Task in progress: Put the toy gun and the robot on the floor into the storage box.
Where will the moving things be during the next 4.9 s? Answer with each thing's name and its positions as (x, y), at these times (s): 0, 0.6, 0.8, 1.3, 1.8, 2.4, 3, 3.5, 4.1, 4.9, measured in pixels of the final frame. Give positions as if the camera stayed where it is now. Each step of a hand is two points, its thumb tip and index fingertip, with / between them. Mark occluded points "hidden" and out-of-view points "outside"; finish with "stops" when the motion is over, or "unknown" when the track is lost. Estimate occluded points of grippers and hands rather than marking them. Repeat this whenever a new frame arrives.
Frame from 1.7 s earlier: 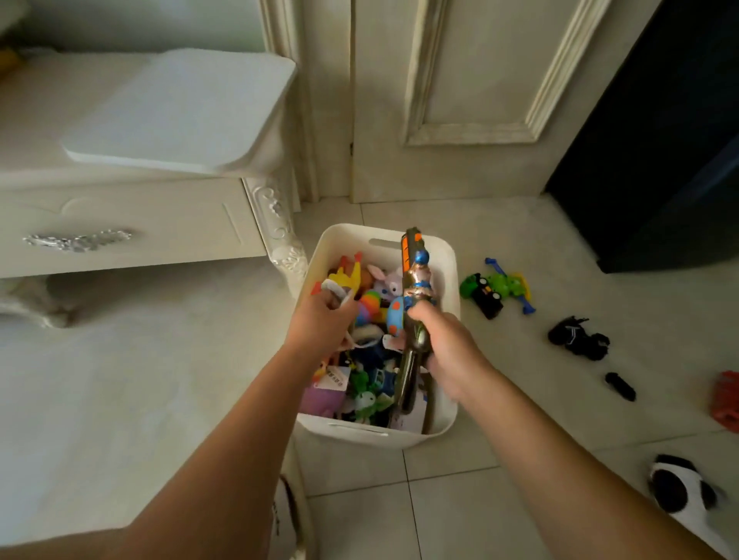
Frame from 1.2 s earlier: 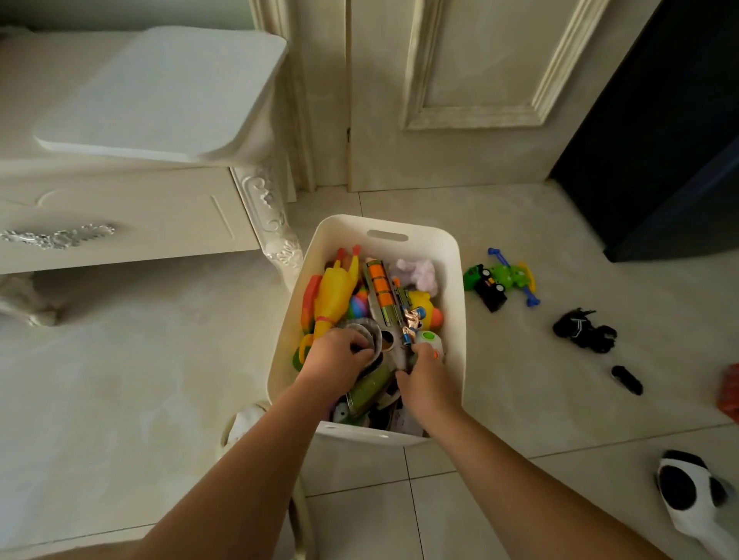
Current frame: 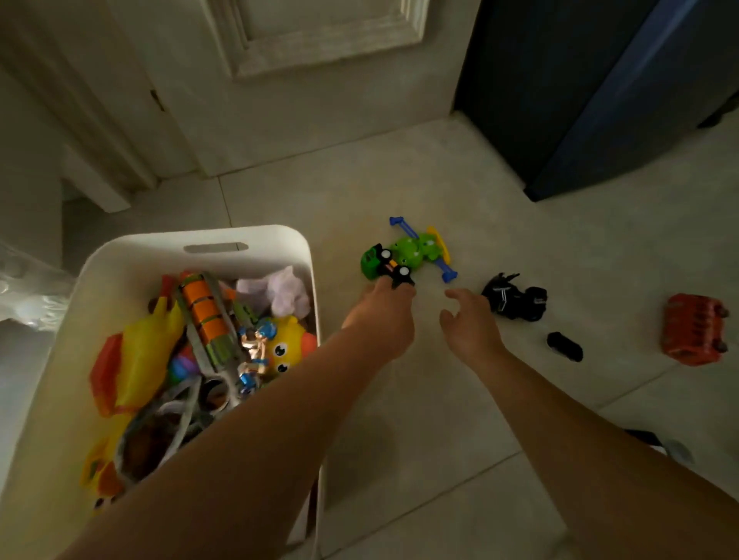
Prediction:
green and black toy truck: (387, 266) (378, 258) (412, 289) (338, 268) (93, 477) (199, 493) (223, 489) (230, 474) (251, 489) (282, 501)
green frog toy with blue arms: (419, 249) (418, 247) (429, 258) (407, 222) (238, 503) (263, 501) (275, 477) (253, 487) (255, 446) (264, 451)
left hand: (405, 309)/(411, 287) (402, 278)/(406, 264) (400, 284)/(396, 274) (332, 239)/(317, 232) (57, 466)/(85, 452) (172, 508)/(178, 447) (194, 509)/(205, 429) (178, 514)/(179, 480) outside/(208, 486) (402, 346)/(410, 345)
right hand: (444, 310)/(447, 289) (436, 282)/(436, 273) (435, 284)/(435, 288) (447, 241)/(433, 231) (265, 442)/(231, 459) (256, 465)/(266, 459) (273, 409)/(264, 377) outside/(215, 459) outside/(246, 483) (471, 353)/(467, 341)

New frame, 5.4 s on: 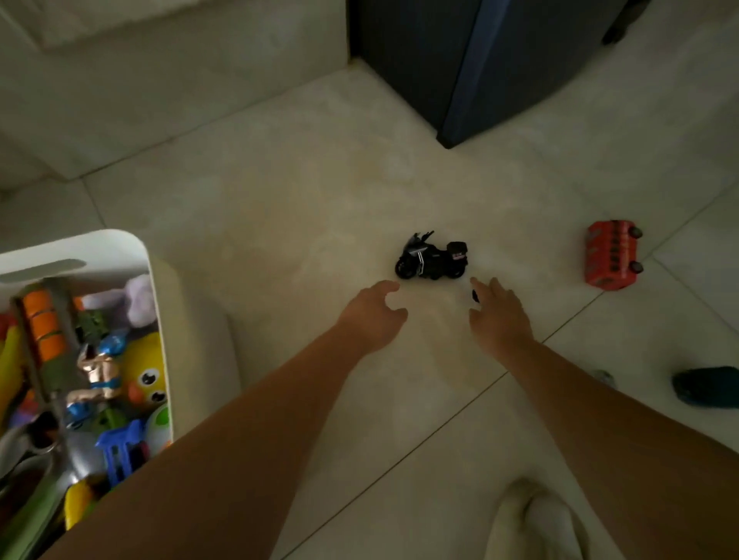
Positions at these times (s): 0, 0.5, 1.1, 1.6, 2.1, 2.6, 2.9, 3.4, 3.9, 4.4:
black toy motorcycle: (432, 259) (431, 258) (316, 258) outside outside outside outside stops
small black and white toy car: (476, 296) (445, 307) (372, 333) outside outside outside outside hidden hidden hidden
left hand: (402, 304)/(397, 281) (421, 273)/(398, 245) (307, 263)/(286, 226) outside outside outside outside outside/(7, 403) (540, 418)/(540, 371) (530, 405)/(534, 378)
right hand: (476, 308)/(477, 278) (462, 267)/(453, 233) (333, 252)/(332, 249) outside outside outside outside (35, 431)/outside (531, 393)/(519, 369) (545, 418)/(591, 382)

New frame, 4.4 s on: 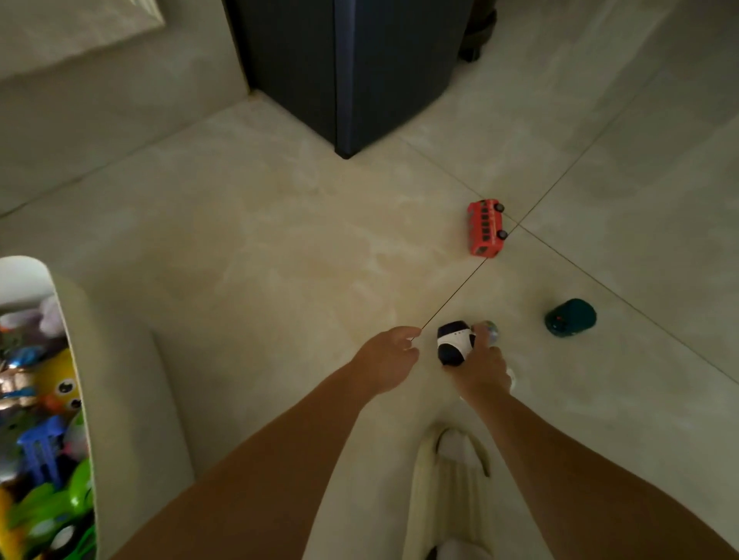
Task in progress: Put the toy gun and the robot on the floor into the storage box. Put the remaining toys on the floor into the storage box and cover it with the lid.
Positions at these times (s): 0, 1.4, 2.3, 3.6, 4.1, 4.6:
white and black bubble gun: (464, 346) outside outside outside stops
left hand: (414, 350)/(420, 331) outside outside (9, 527)/(54, 426) (409, 365)/(415, 320) (499, 342)/(496, 307)
right hand: (444, 366)/(476, 330) outside outside (119, 484)/(83, 418) (487, 340)/(473, 304) (565, 320)/(568, 294)

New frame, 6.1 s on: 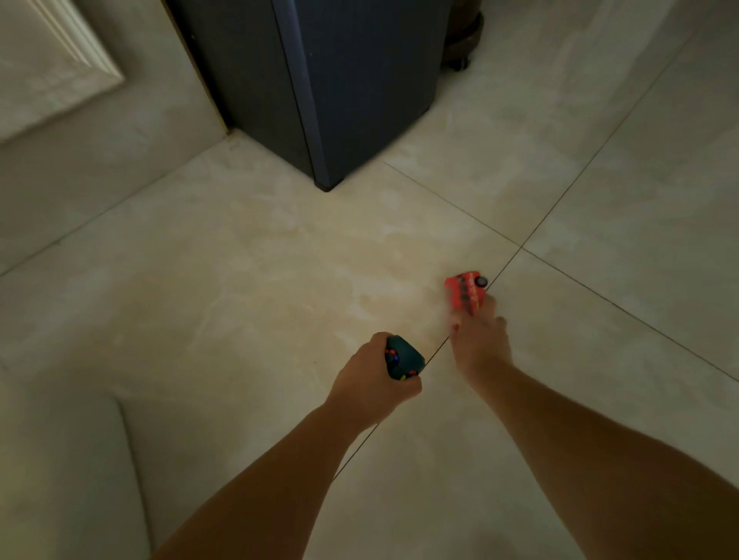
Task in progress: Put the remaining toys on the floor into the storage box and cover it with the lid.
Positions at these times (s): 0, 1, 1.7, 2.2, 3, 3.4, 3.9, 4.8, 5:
dark teal toy vehicle: (403, 358) outside outside outside outside stops
red toy bus: (468, 294) outside outside outside outside stops
white plastic storage box: (63, 473) (63, 473) (63, 473) (63, 473) (63, 473) outside (96, 452) (34, 509) outside
left hand: (418, 377)/(401, 343) outside outside outside outside outside outside outside outside
right hand: (459, 335)/(451, 308) outside outside outside outside/(54, 499) outside outside (171, 492)/(231, 455) (106, 527)/(160, 455)

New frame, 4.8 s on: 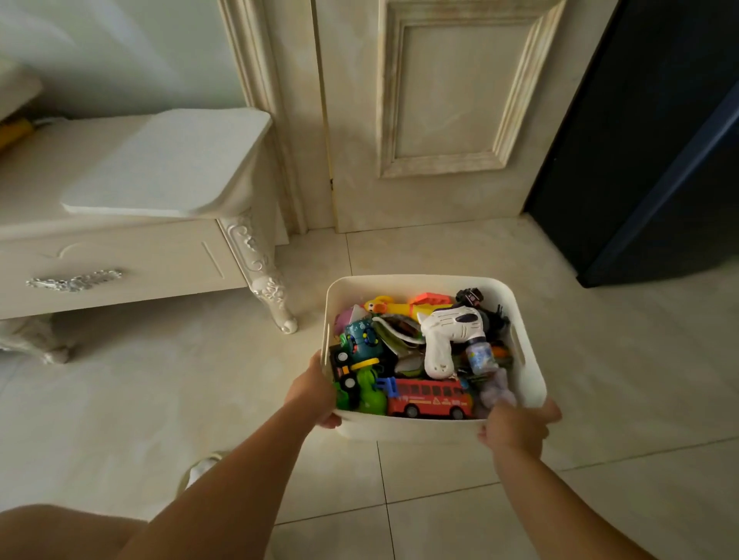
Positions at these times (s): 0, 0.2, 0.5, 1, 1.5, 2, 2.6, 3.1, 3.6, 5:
white plastic storage box: (431, 356) (431, 352) (431, 352) (431, 352) (431, 352) (431, 352) (431, 352) (431, 352) (431, 352) (397, 318)
white box lid: (173, 160) (173, 160) (173, 160) (167, 159) (209, 180) (405, 314) (433, 338) (426, 335) (421, 341) (397, 260)
left hand: (330, 377)/(330, 356) (325, 347)/(306, 329) (222, 213)/(227, 232) (188, 193)/(199, 203) (227, 226)/(224, 220) (325, 370)/(334, 343) (354, 358)/(328, 320) (368, 346)/(341, 311) (369, 365)/(339, 322) (333, 285)/(327, 295)
right hand: (503, 393)/(535, 399) (496, 383)/(532, 370) (404, 363)/(411, 320) (392, 344)/(394, 306) (411, 342)/(413, 307) (517, 332)/(526, 343) (523, 367)/(560, 379) (484, 330)/(504, 310) (481, 345)/(499, 326) (473, 275)/(483, 284)

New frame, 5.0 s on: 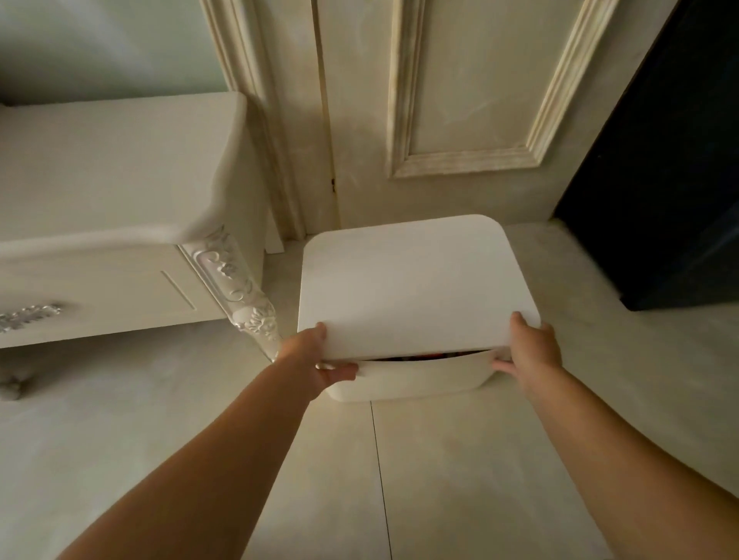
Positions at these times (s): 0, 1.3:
white plastic storage box: (413, 364) (388, 262)
white box lid: (413, 289) (390, 208)
left hand: (333, 323)/(325, 334) (327, 235)/(315, 251)
right hand: (512, 311)/(522, 319) (469, 222)/(479, 239)

